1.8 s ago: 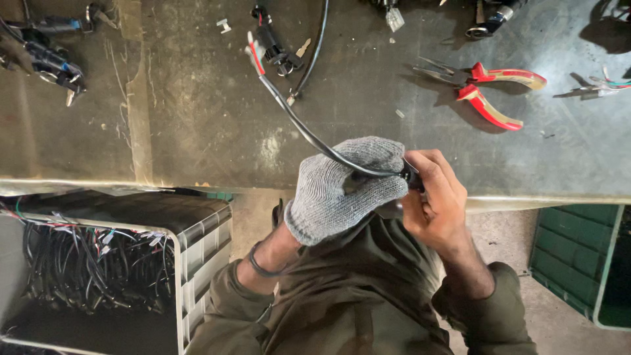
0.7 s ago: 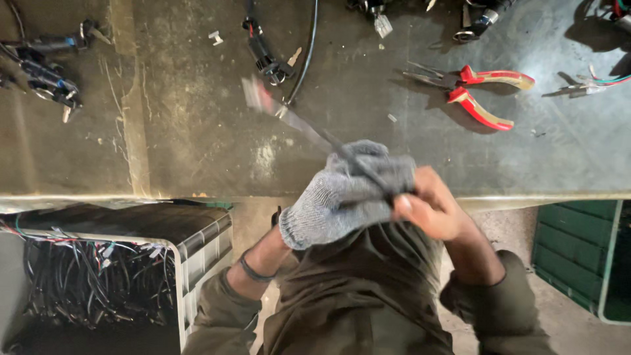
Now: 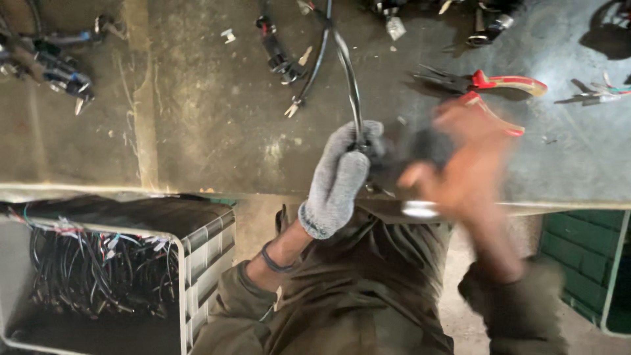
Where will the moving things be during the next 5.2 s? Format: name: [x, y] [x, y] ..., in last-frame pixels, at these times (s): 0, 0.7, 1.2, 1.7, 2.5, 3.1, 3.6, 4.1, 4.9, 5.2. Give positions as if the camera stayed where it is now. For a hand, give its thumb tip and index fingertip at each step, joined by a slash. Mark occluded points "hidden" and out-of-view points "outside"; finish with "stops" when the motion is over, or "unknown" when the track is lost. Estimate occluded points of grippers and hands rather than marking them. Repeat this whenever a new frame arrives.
red and yellow needle-nose pliers: [475, 89] [419, 172] [419, 177] [411, 186] [413, 196] [411, 192] [417, 138] [435, 134] stops
black ignition switch with cable: [362, 146] [394, 197] [379, 193] [374, 184] [390, 210] [396, 208] [300, 167] [146, 72] hidden hidden
black ignition switch with cable: hidden hidden hidden hidden hidden hidden hidden hidden [380, 111] [391, 105]
left hand: [362, 156]/[373, 127] [376, 201]/[391, 151] [381, 212]/[369, 143] [376, 203]/[364, 152] [382, 244]/[401, 183] [386, 233]/[403, 175] [311, 190]/[295, 132] [314, 140]/[298, 96] [361, 188]/[355, 132] [391, 142]/[376, 89]
right hand: [400, 168]/[448, 120] [412, 182]/[404, 148] [390, 180]/[412, 164] [406, 187]/[420, 179] [359, 189]/[392, 177] [372, 184]/[398, 172] [400, 159]/[423, 123] unknown

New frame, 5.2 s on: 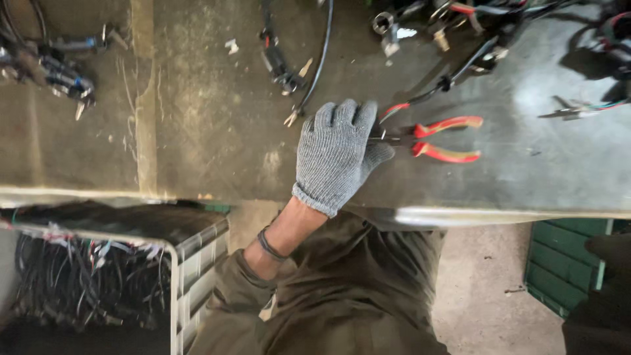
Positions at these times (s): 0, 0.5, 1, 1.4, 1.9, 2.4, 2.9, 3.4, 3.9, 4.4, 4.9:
black ignition switch with cable: [386, 116] [397, 153] [333, 184] [399, 185] [437, 219] [400, 166] [393, 178] [391, 190] [394, 202] [376, 244] [389, 157]
left hand: [386, 152]/[372, 101] [383, 198]/[379, 149] [237, 133]/[285, 101] [377, 167]/[397, 172] [424, 229]/[426, 217] [378, 167]/[381, 143] [391, 191]/[383, 161] [380, 191]/[384, 163] [389, 213]/[403, 172] [369, 246]/[388, 221] [391, 189]/[395, 174]

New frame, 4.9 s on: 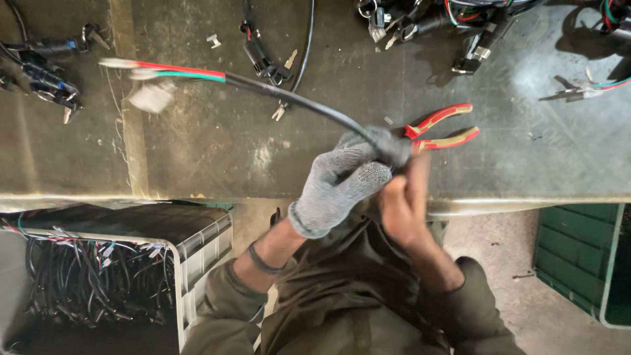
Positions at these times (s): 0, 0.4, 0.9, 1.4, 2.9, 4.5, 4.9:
red and yellow needle-nose pliers: [416, 138] [417, 140] [418, 179] [418, 179] [414, 190] [432, 99] [432, 99]
black ignition switch with cable: [385, 148] [360, 151] [390, 188] [390, 196] [392, 201] hidden hidden
left hand: [386, 181]/[390, 165] [352, 161]/[364, 138] [382, 204]/[396, 158] [381, 213]/[381, 152] [389, 231]/[397, 171] [382, 182]/[377, 137] [386, 172]/[387, 126]
right hand: [393, 182]/[389, 159] [394, 174]/[421, 122] [401, 182]/[407, 164] [395, 172]/[409, 159] [384, 183]/[398, 168] outside outside

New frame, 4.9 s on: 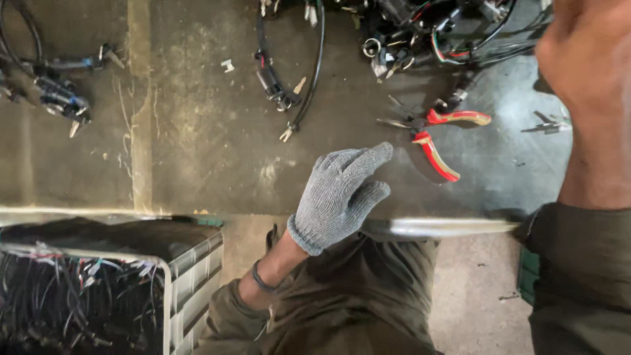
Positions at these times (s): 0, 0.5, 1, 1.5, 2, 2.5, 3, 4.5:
black ignition switch with cable: hidden [464, 178] [424, 184] [365, 195] [429, 195] [426, 246] [400, 179] [384, 202]
left hand: [384, 192]/[386, 149] [425, 201]/[403, 142] [369, 220]/[361, 203] [322, 180]/[335, 151] [440, 237]/[429, 187] [413, 265]/[416, 244] [381, 188]/[379, 162] [377, 206]/[384, 171]
right hand: [561, 21]/[548, 9] [492, 181]/[465, 173] [444, 182]/[409, 201] [370, 219]/[378, 212] [479, 222]/[462, 168] outside/[603, 198] [398, 192]/[420, 165] [382, 214]/[383, 193]

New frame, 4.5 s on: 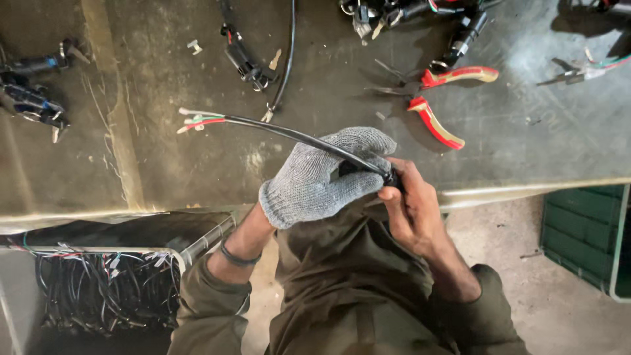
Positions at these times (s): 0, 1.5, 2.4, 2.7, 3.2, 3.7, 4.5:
red and yellow needle-nose pliers: [424, 92] [424, 92] [411, 177] [410, 180] [401, 176] [406, 183] [398, 181]
black ignition switch with cable: [385, 177] [342, 145] [372, 200] [372, 193] [371, 188] [373, 191] [380, 184]
left hand: [376, 183]/[380, 145] [344, 157]/[353, 142] [410, 229]/[394, 167] [409, 229]/[391, 153] [392, 210]/[367, 147] [393, 205]/[364, 156] [384, 215]/[367, 148]
right hand: [384, 189]/[385, 166] [369, 152]/[397, 112] [400, 166]/[402, 146] [384, 171]/[414, 165] [388, 187]/[391, 161] [387, 181]/[406, 169] [384, 178]/[394, 164]

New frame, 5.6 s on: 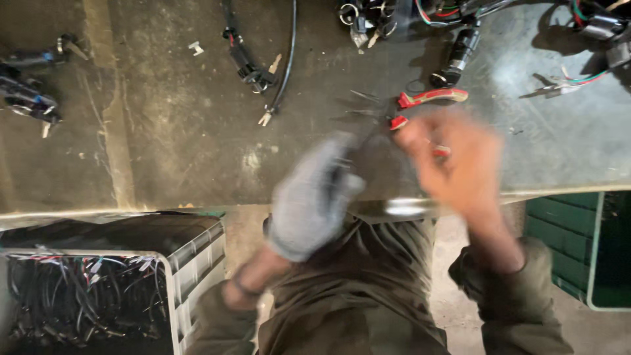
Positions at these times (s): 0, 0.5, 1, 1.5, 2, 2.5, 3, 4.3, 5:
black ignition switch with cable: [335, 176] [51, 65] stops
black ignition switch with cable: [461, 51] [472, 66] [363, 161] [376, 178] [372, 178] [370, 187] [369, 190] [371, 179] [371, 178]
left hand: [359, 174]/[345, 129] [328, 164]/[312, 115] [370, 193]/[359, 129] [373, 191]/[374, 155] [375, 196]/[372, 156] [377, 209]/[371, 168] [380, 216]/[374, 174] [374, 202]/[369, 160] [370, 200]/[367, 166]
right hand: [410, 135]/[418, 132] [443, 78]/[492, 64] [367, 193]/[391, 138] [406, 179]/[408, 170] [407, 175]/[409, 172] [401, 187]/[401, 181] [400, 191]/[402, 186] [399, 174]/[401, 165] [394, 181]/[405, 170]

